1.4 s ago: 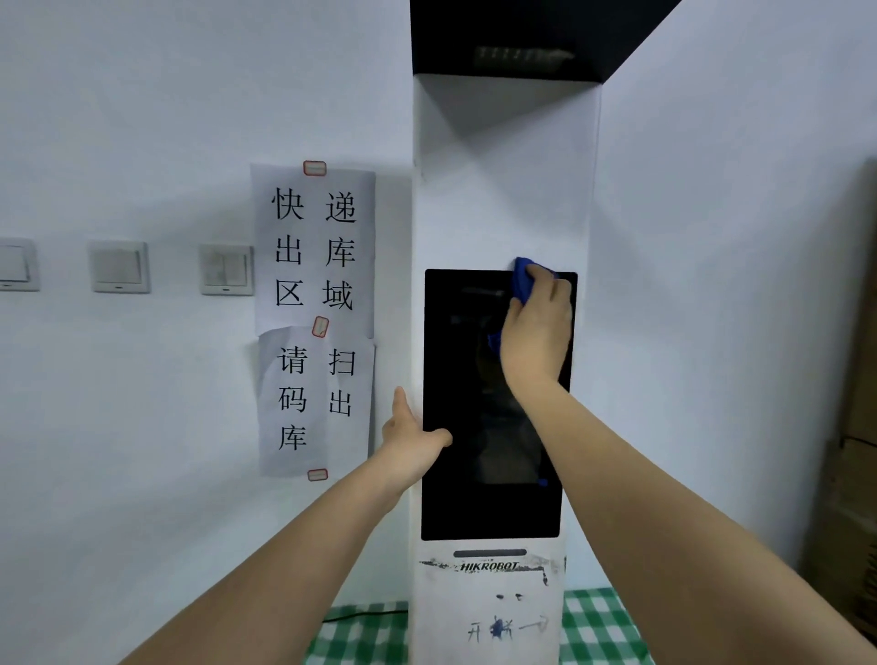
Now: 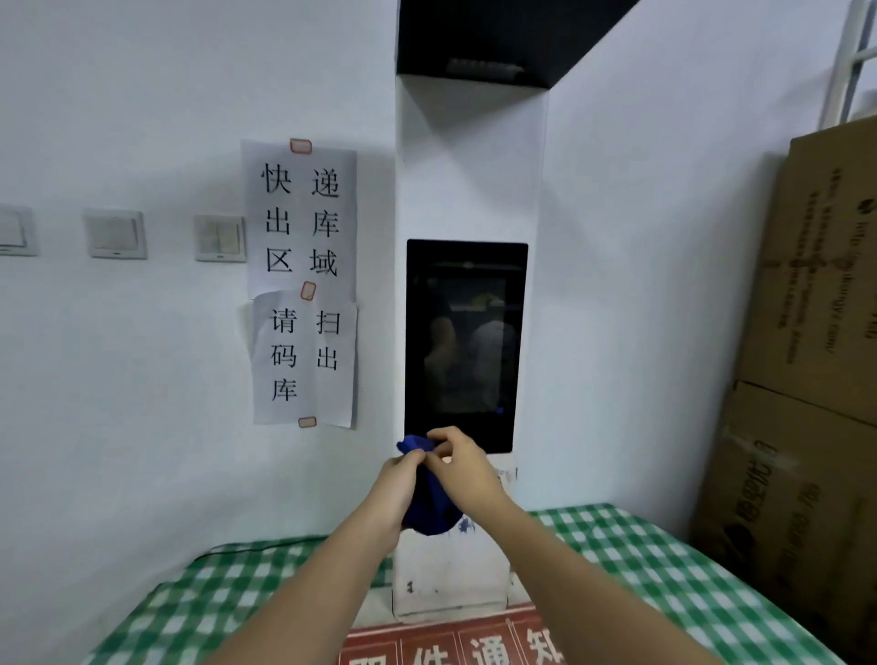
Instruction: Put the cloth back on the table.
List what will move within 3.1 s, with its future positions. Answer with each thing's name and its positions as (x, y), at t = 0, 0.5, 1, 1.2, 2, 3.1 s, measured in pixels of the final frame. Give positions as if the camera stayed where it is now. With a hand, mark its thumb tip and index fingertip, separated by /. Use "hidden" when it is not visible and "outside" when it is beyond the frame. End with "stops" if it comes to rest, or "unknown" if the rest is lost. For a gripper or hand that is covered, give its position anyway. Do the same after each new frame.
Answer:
blue cloth: (429, 496) (508, 543) (647, 579) (667, 590) (677, 632) (638, 611)
left hand: (423, 455)/(433, 464) (485, 531)/(482, 495) (612, 556)/(620, 556) (632, 562)/(649, 571) (644, 626)/(662, 612) (630, 605)/(615, 597)
right hand: (424, 448)/(427, 430) (509, 506)/(510, 500) (656, 522)/(647, 536) (681, 536)/(676, 554) (694, 609)/(684, 602) (659, 610)/(642, 591)

